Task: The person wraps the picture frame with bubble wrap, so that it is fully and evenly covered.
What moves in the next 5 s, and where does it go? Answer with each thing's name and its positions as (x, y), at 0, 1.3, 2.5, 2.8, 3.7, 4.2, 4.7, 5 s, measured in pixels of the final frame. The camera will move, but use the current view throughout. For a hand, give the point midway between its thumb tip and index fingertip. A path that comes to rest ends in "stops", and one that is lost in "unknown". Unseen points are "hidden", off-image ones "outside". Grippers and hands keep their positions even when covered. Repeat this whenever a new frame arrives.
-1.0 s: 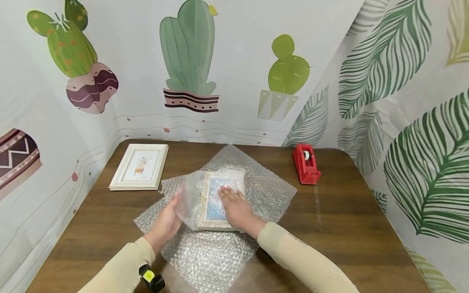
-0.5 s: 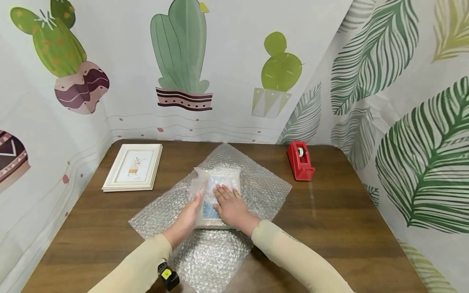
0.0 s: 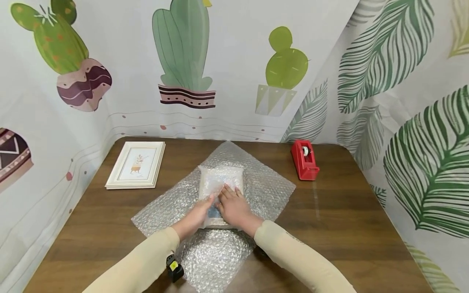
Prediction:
left hand: (215, 196) (226, 204) (220, 209) (213, 224) (205, 222) (207, 221) unknown
right hand: (217, 198) (226, 192) (225, 196) stops

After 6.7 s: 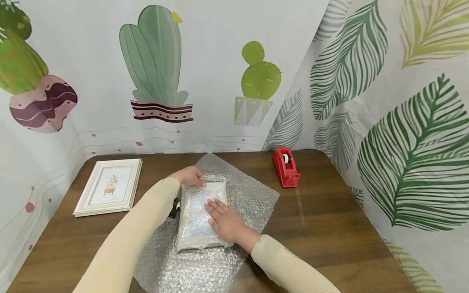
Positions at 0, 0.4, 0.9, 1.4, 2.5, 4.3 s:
left hand: (203, 187) (205, 185) (199, 183) (182, 184) (186, 183) (182, 180)

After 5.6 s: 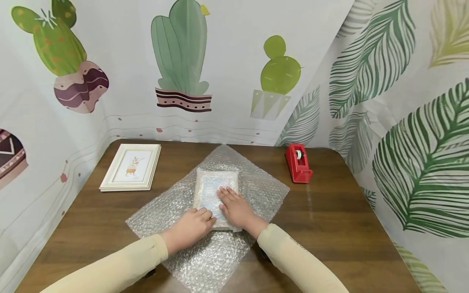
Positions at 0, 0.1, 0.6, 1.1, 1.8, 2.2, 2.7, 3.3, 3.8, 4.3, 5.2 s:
left hand: (212, 224) (211, 225) (207, 223) (208, 229) (215, 227) (219, 212) stops

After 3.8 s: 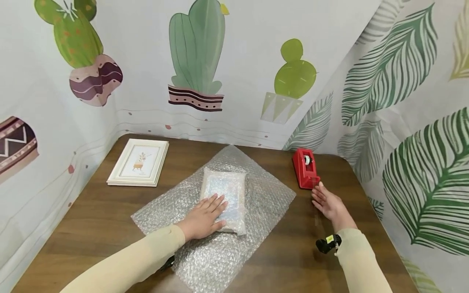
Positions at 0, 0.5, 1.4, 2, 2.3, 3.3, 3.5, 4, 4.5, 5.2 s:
strip of clear tape: (317, 208) (316, 207) (317, 208) (312, 201) (267, 196) (223, 195) stops
right hand: (317, 183) (314, 186) (314, 189) (295, 178) (252, 183) (209, 193) (208, 193) (208, 193) (208, 194) (221, 196)

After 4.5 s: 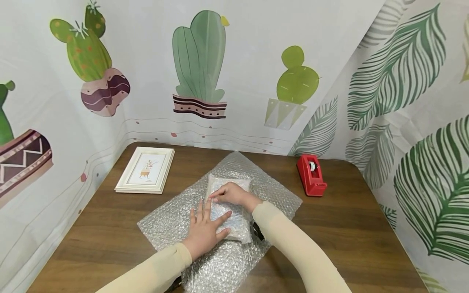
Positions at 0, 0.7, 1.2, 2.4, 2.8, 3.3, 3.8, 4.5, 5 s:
right hand: (212, 200) (225, 202) (236, 203) (251, 197) (252, 200) (250, 200) (252, 200) (251, 201) (247, 203)

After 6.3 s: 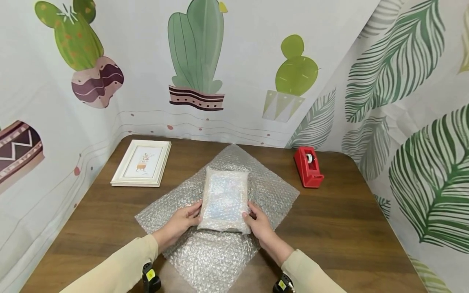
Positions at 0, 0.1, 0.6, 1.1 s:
picture frame with blue picture: (225, 200) (225, 200) (230, 194) (242, 186)
small bubble wrap sheet: (225, 200) (225, 200) (230, 194) (242, 186)
left hand: (203, 211) (203, 212) (207, 206) (219, 197)
right hand: (247, 208) (247, 208) (252, 202) (264, 195)

